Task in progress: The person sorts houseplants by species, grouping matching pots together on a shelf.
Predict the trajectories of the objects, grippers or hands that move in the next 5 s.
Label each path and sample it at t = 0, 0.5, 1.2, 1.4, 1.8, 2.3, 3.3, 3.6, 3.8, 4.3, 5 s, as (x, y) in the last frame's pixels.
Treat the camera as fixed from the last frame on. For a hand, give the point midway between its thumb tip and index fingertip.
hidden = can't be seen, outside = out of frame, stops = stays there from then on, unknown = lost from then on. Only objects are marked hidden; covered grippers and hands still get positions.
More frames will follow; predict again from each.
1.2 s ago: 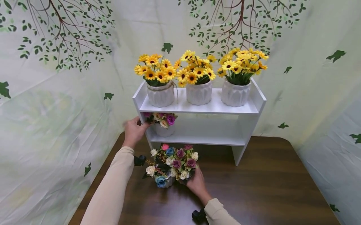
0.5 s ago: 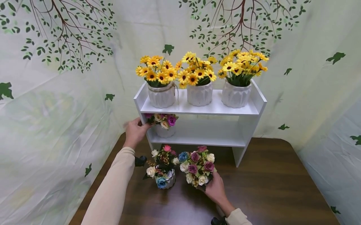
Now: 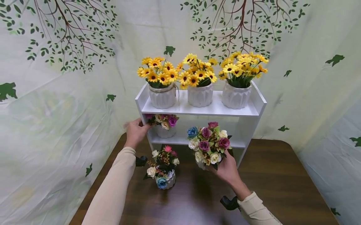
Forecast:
white pot of purple, cream and blue roses: (208, 149) (200, 132) (196, 128) (196, 127) (195, 126) stops
white pot of pink, cream and blue roses: (164, 170) (164, 170) (164, 170) (164, 170) (164, 170) (164, 170) (164, 170) (163, 169) (163, 169) (163, 170) (181, 176)
right hand: (206, 153) (198, 137) (192, 130) (192, 128) (190, 125) (187, 121) (171, 177) (162, 174) (160, 176) (160, 177) (179, 182)

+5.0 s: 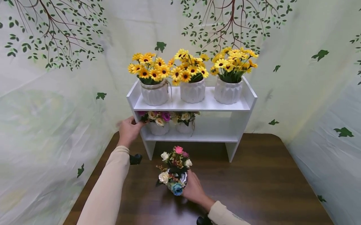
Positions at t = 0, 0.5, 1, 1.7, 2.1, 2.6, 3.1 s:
white pot of pink, cream and blue roses: (175, 173) (206, 163) (215, 137) (215, 128) (212, 124) (209, 122) hidden
right hand: (173, 178) (202, 171) (209, 147) (208, 134) (206, 126) (205, 119) unknown

